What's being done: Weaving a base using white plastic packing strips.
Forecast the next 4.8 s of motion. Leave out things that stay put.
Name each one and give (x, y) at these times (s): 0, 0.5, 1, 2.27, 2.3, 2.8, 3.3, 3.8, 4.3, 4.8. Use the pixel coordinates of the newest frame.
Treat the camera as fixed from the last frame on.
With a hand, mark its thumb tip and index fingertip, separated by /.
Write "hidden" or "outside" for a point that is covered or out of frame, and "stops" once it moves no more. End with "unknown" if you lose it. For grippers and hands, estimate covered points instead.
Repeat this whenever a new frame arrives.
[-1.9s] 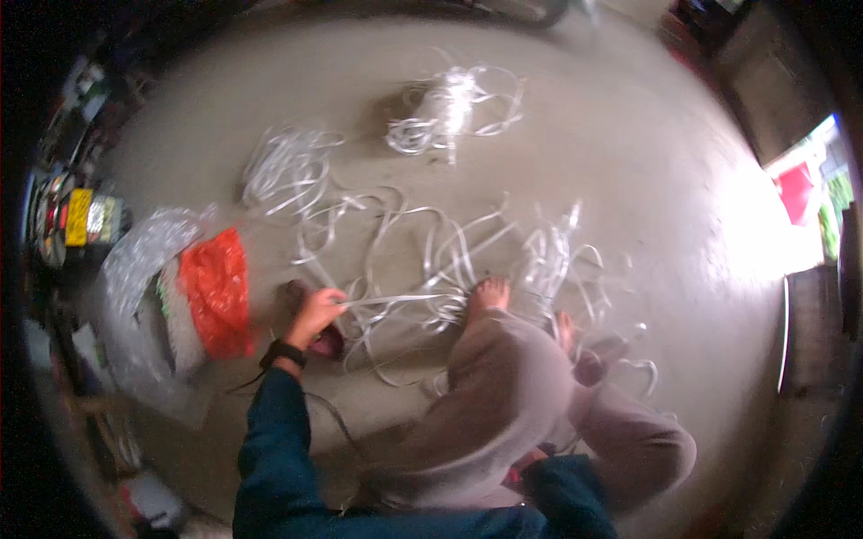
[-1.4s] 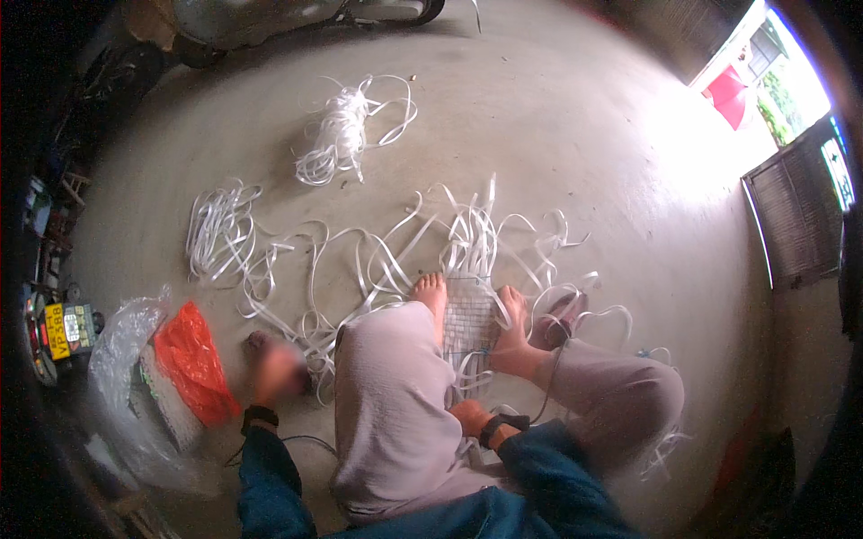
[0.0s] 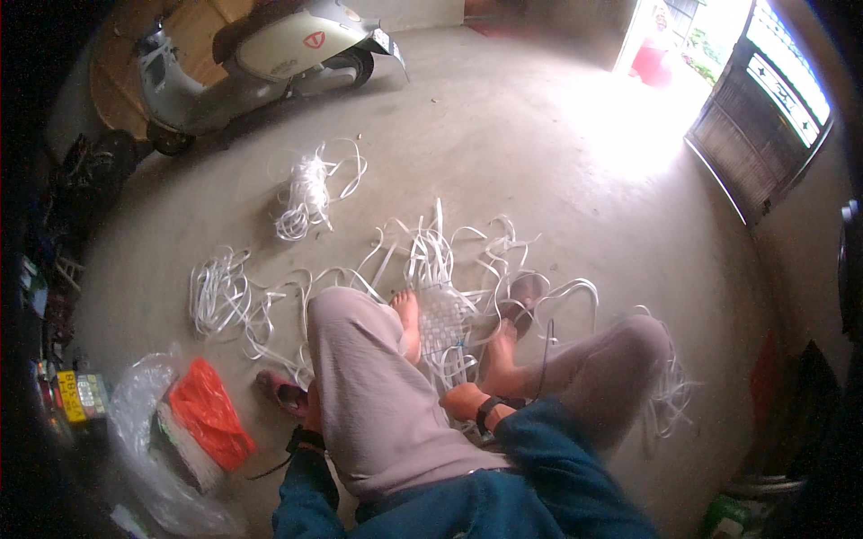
woven base of white plastic strips: (444, 321) (448, 318) (440, 318) (432, 324) (431, 324) (432, 328) (436, 329) (433, 330) (422, 330) (438, 339)
left hand: (329, 377)/(334, 375) (294, 355)/(306, 354) (260, 300)/(265, 294) (408, 301)/(405, 297) (407, 302)/(404, 299) (411, 311)/(404, 302) (417, 308)/(407, 307) (422, 317)/(416, 320) (412, 316)/(406, 314) (426, 326)/(425, 322)
right hand: (455, 409)/(455, 409) (450, 398)/(451, 399) (451, 382)/(453, 381) (472, 348)/(469, 345) (471, 348)/(469, 345) (469, 353)/(468, 348) (467, 354)/(467, 349) (465, 359)/(463, 355) (461, 354)/(459, 352) (469, 359)/(467, 357)

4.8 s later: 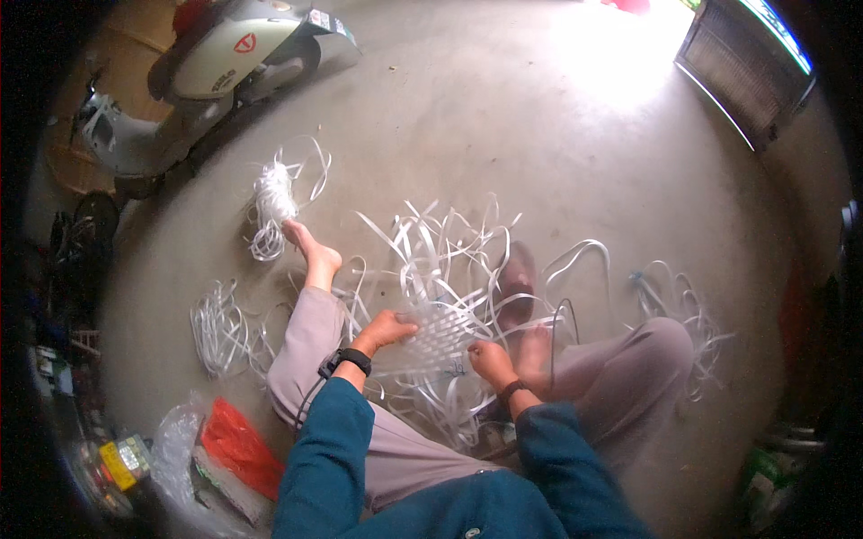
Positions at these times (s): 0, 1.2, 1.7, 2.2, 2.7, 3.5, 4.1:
woven base of white plastic strips: (438, 337) (448, 352) (442, 349) (443, 324) (428, 323) (433, 320) (433, 328)
left hand: (419, 332)/(419, 326) (428, 349)/(428, 342) (421, 338)/(419, 335) (423, 314)/(422, 313) (414, 313)/(408, 310) (402, 299)/(379, 290) (401, 310)/(387, 307)
right hand: (474, 356)/(472, 352) (458, 323)/(463, 311) (458, 316)/(461, 314) (457, 292)/(459, 293) (456, 325)/(453, 322) (498, 311)/(499, 307) (543, 276)/(546, 274)

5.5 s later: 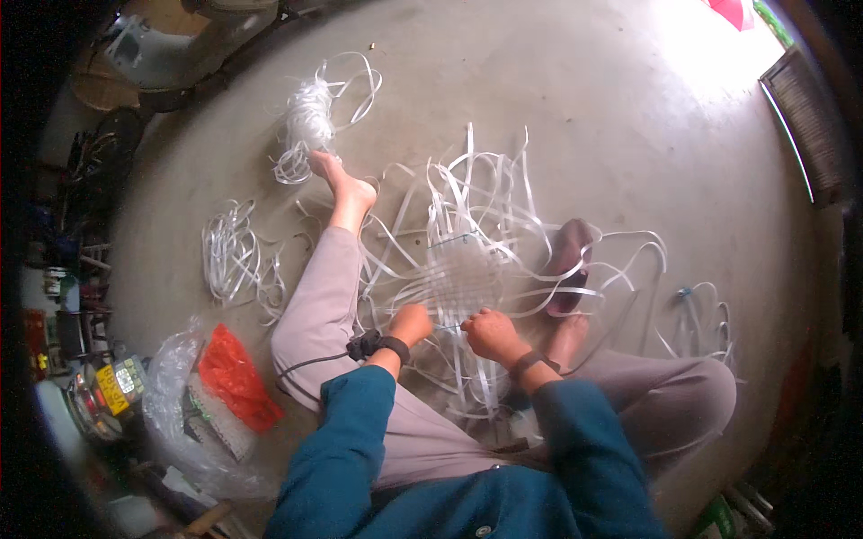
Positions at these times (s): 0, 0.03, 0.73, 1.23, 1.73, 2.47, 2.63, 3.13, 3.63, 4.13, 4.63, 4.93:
woven base of white plastic strips: (464, 279) (463, 278) (459, 275) (460, 277) (457, 277) (462, 271) (456, 275) (465, 290) (470, 290) (478, 290) (469, 272) (464, 269)
left hand: (426, 324)/(424, 327) (427, 325)/(425, 329) (425, 316)/(421, 307) (431, 317)/(429, 307) (422, 314)/(421, 306) (436, 267)/(436, 255) (414, 292)/(416, 276) (382, 395)/(389, 373) (342, 472)/(349, 449) (362, 471)/(373, 449) (310, 265)/(321, 248) (404, 236)/(410, 233)
right hand: (474, 335)/(472, 334) (474, 334)/(472, 333) (470, 310)/(463, 297) (470, 306)/(461, 294) (467, 308)/(460, 295) (493, 303)/(489, 294) (493, 301)/(490, 294) (513, 283)/(504, 275) (507, 287)/(501, 279) (510, 295)/(503, 290) (501, 305)/(497, 302) (492, 295)/(488, 289)

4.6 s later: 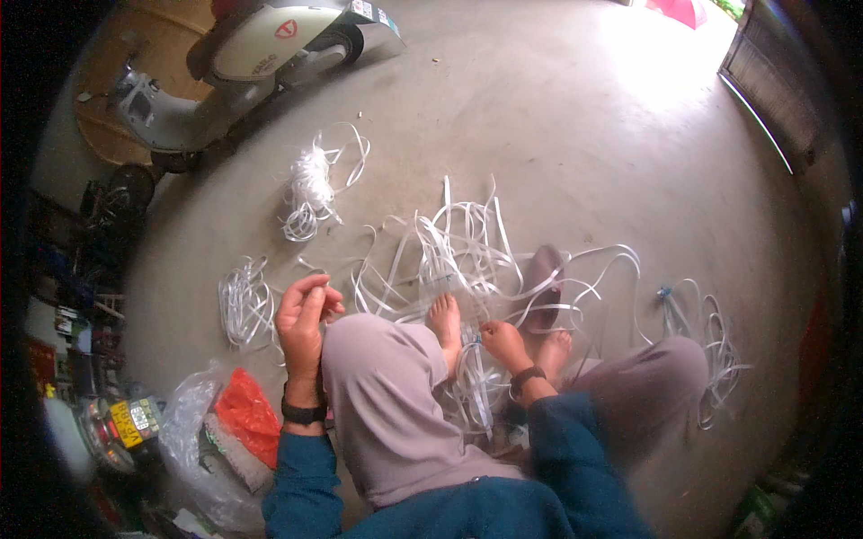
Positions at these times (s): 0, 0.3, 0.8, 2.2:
left hand: (318, 291)/(326, 280) (396, 280)/(401, 278) (442, 298)/(444, 294) (448, 289)/(450, 288)
right hand: (487, 333)/(484, 331) (479, 326)/(475, 322) (468, 302)/(466, 287) (458, 291)/(458, 291)

